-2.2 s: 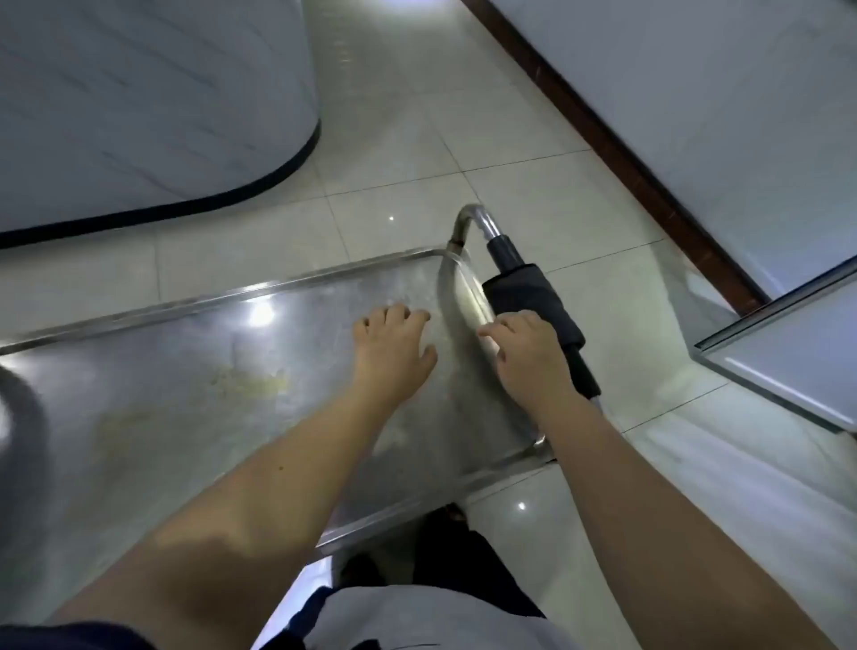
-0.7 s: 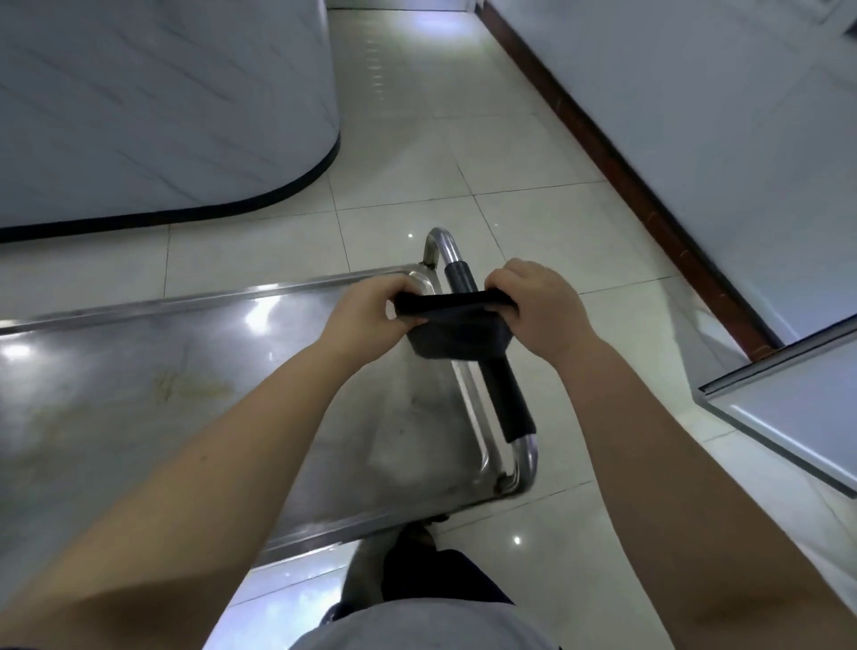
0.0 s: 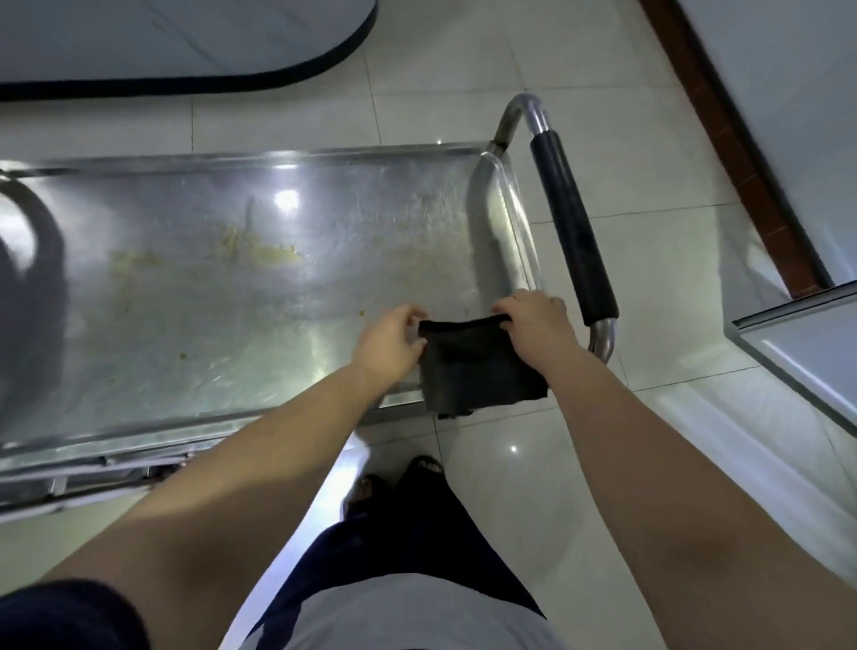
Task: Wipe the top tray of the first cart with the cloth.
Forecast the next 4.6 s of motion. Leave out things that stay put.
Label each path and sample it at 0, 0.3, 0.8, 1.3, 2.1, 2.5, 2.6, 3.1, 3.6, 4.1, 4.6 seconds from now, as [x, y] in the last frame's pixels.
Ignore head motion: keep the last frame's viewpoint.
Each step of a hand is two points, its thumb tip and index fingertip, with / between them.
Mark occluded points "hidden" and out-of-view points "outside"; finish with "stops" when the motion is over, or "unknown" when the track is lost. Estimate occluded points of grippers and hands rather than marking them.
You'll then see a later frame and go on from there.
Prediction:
dark gray cloth: [479, 363] [480, 353] [460, 218] [490, 325] [481, 280] [483, 231] [477, 193] [487, 303] [439, 315] [406, 248] [400, 256]
left hand: [421, 338]/[423, 320] [383, 291]/[371, 258] [367, 274]/[356, 243] [368, 270]/[354, 240] [367, 267]/[355, 237] [368, 269]/[355, 239] [368, 268]/[356, 238] [368, 269]/[356, 239] [337, 248]/[332, 217] [307, 220]/[303, 191] [307, 219]/[302, 190]
right hand: [503, 320]/[494, 303] [450, 373]/[452, 329] [428, 234]/[433, 201] [455, 348]/[456, 312] [446, 314]/[452, 279] [449, 244]/[457, 210] [445, 208]/[455, 178] [448, 332]/[456, 294] [404, 343]/[406, 301] [373, 267]/[380, 229] [368, 288]/[372, 252]

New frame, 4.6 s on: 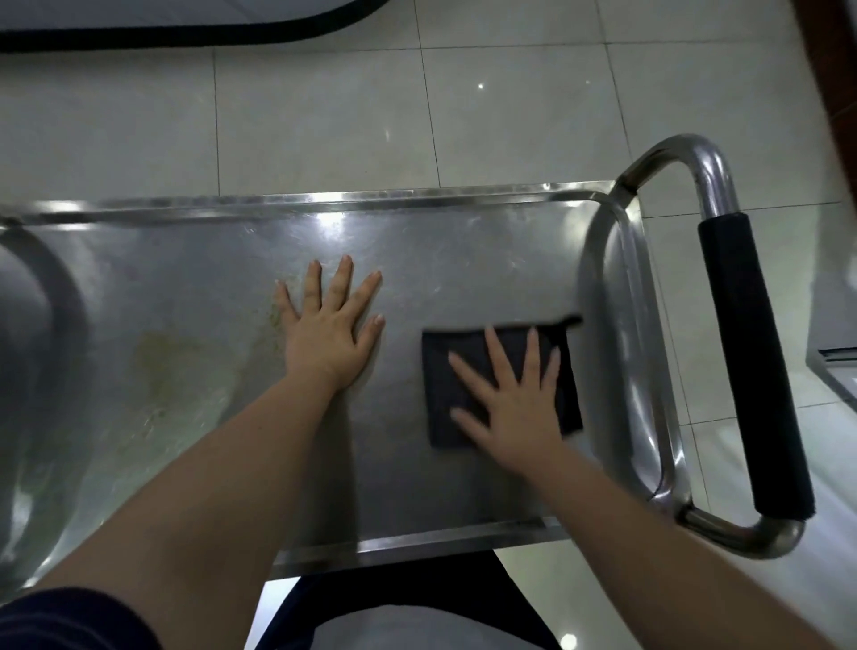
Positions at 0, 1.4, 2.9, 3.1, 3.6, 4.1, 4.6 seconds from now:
dark gray cloth: [499, 383] [532, 272] [424, 444] [523, 444] [442, 483] [600, 483] [371, 485]
left hand: [376, 312]/[369, 268] [372, 308]/[358, 261] [337, 346]/[332, 304] [343, 354]/[338, 313] [349, 373]/[343, 329] [354, 375]/[347, 330] [341, 418]/[334, 370]
right hand: [451, 410]/[455, 356] [489, 289]/[496, 242] [395, 479]/[390, 423] [500, 470]/[506, 413] [398, 526]/[399, 467] [534, 497]/[550, 440] [394, 421]/[406, 370]

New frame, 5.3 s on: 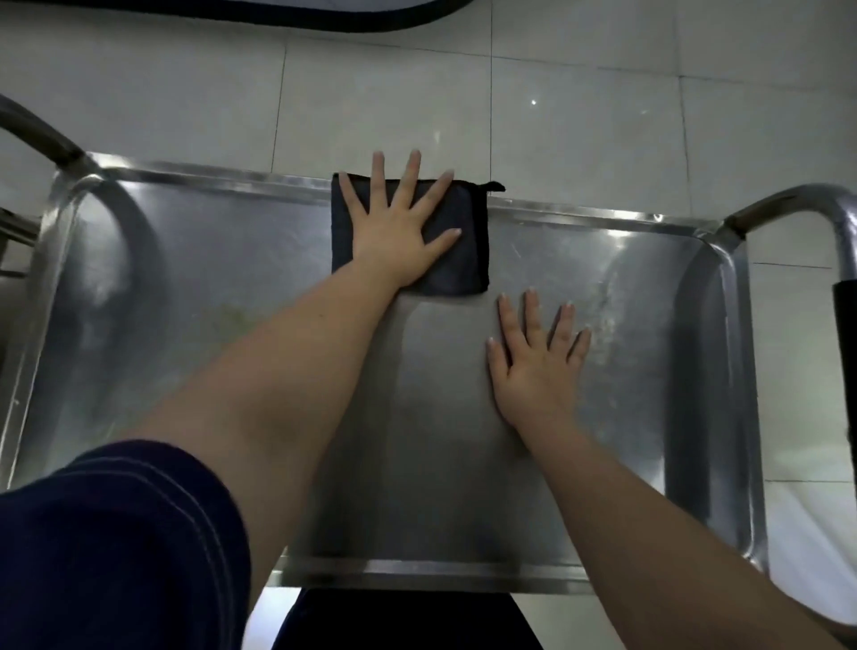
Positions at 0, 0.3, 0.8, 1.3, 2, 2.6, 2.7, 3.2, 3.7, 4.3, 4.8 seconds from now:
dark gray cloth: [410, 235] [399, 394] [411, 281] [402, 404] [395, 293] [336, 490] [323, 434] [301, 295] [249, 314] [182, 507] [154, 441]
left hand: [452, 234]/[437, 181] [445, 399]/[439, 342] [457, 281]/[449, 226] [458, 419]/[440, 355] [441, 306]/[418, 255] [387, 486]/[373, 422] [374, 440]/[362, 376] [344, 316]/[326, 259] [299, 320]/[280, 260] [240, 525]/[226, 453] [210, 428]/[181, 366]
right hand: [495, 342]/[510, 299] [496, 341]/[511, 298] [496, 341]/[511, 299] [496, 344]/[508, 302] [496, 344]/[508, 302] [443, 321]/[456, 279] [444, 322]/[457, 279] [443, 321]/[459, 279] [444, 323]/[458, 280] [439, 315]/[457, 277] [294, 325]/[306, 279]

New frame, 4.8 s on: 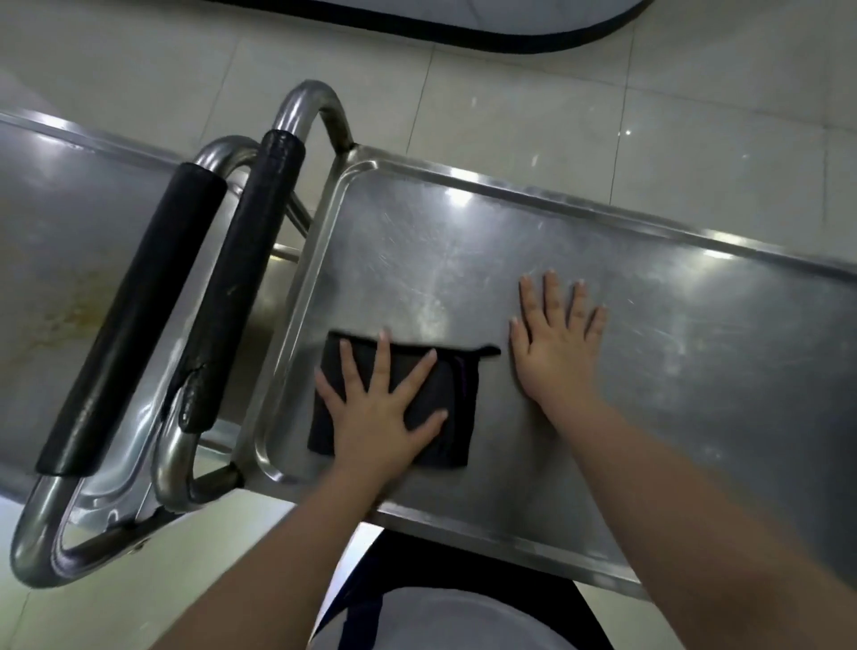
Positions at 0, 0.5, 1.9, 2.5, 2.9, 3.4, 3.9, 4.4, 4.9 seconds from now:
dark gray cloth: [395, 399] [401, 254] [477, 231] [633, 259] [739, 275] [722, 307] [716, 383] [624, 351] [491, 257]
left hand: [441, 397]/[424, 338] [448, 267]/[435, 216] [529, 236]/[509, 186] [692, 270]/[668, 216] [799, 292]/[785, 238] [777, 331]/[768, 276] [768, 412]/[762, 354] [666, 375]/[666, 318] [531, 268]/[522, 217]
right hand: [518, 319]/[532, 279] [519, 318]/[534, 277] [643, 343]/[679, 310] [755, 362]/[787, 330] [774, 360]/[815, 329] [795, 387]/[815, 345] [801, 409]/[827, 368] [696, 369]/[724, 329] [670, 373]/[694, 335]

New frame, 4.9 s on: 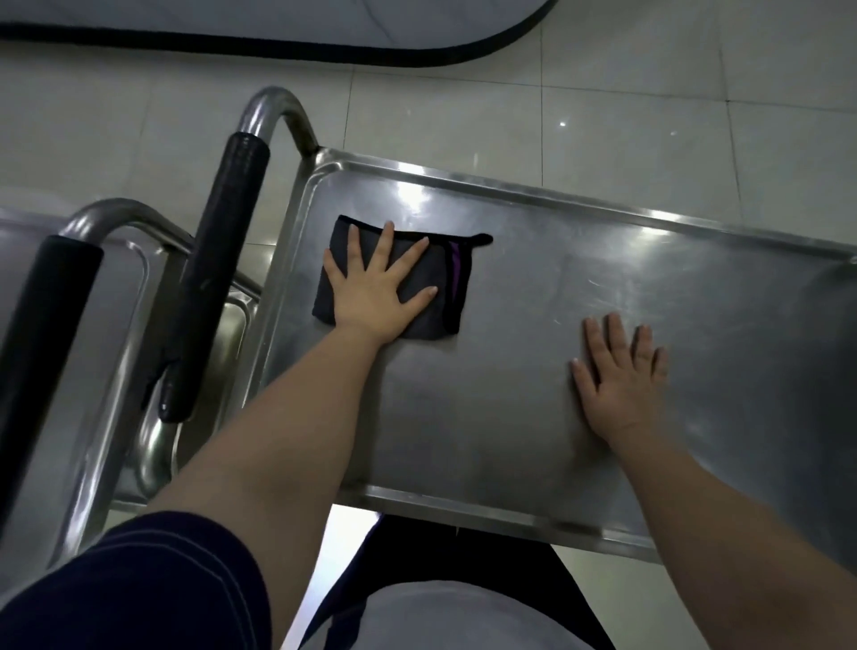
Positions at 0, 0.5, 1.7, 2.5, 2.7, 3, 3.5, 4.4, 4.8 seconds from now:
dark gray cloth: [394, 279] [330, 339] [481, 418] [501, 416] [493, 421] [461, 413] [406, 488] [269, 464] [361, 487]
left hand: [432, 284]/[418, 237] [366, 352]/[352, 303] [538, 415]/[515, 365] [549, 417]/[524, 364] [546, 449]/[520, 391] [513, 427]/[488, 368] [448, 491]/[427, 430] [314, 477]/[290, 421] [415, 500]/[384, 441]
right hand: [578, 362]/[596, 322] [565, 371]/[576, 329] [618, 413]/[627, 371] [616, 412]/[624, 369] [615, 413]/[623, 369] [612, 411]/[621, 367] [515, 411]/[523, 367] [508, 405]/[516, 361] [552, 421]/[552, 378]

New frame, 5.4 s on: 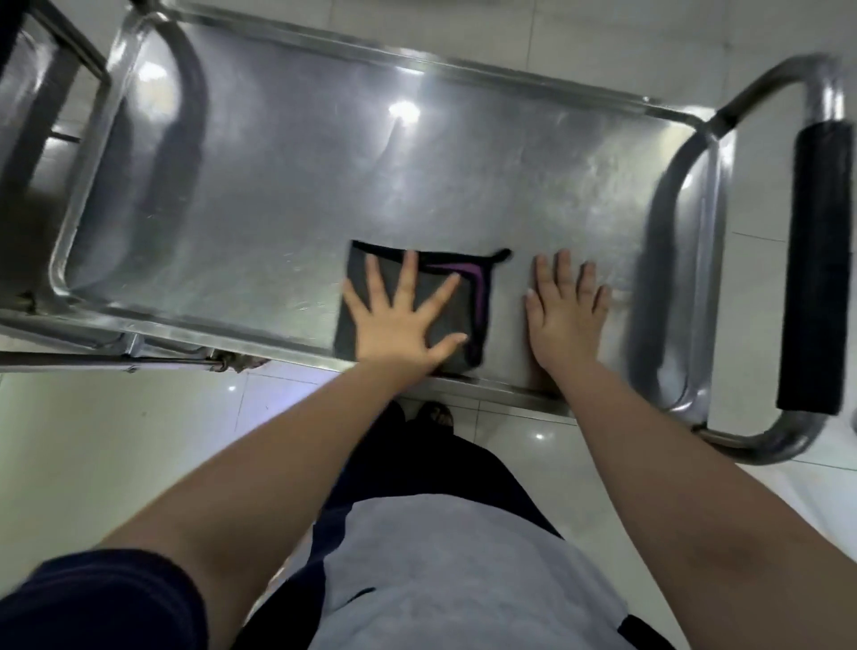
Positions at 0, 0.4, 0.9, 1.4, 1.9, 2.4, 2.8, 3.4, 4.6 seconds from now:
dark gray cloth: [414, 307] [487, 325] [664, 355] [547, 337] [640, 350] [564, 154] [644, 158] [528, 335] [517, 312]
left hand: [463, 331]/[448, 273] [435, 271]/[437, 235] [425, 272]/[427, 235] [424, 270]/[426, 233] [450, 248]/[451, 209] [459, 240]/[461, 200] [463, 238]/[463, 197] [462, 242]/[466, 203] [465, 362]/[475, 336]
right hand: [534, 290]/[547, 256] [466, 303]/[480, 261] [610, 348]/[628, 307] [500, 347]/[507, 301] [578, 342]/[593, 301] [514, 150]/[523, 114] [596, 148]/[614, 117] [473, 337]/[488, 296] [552, 341]/[541, 327]

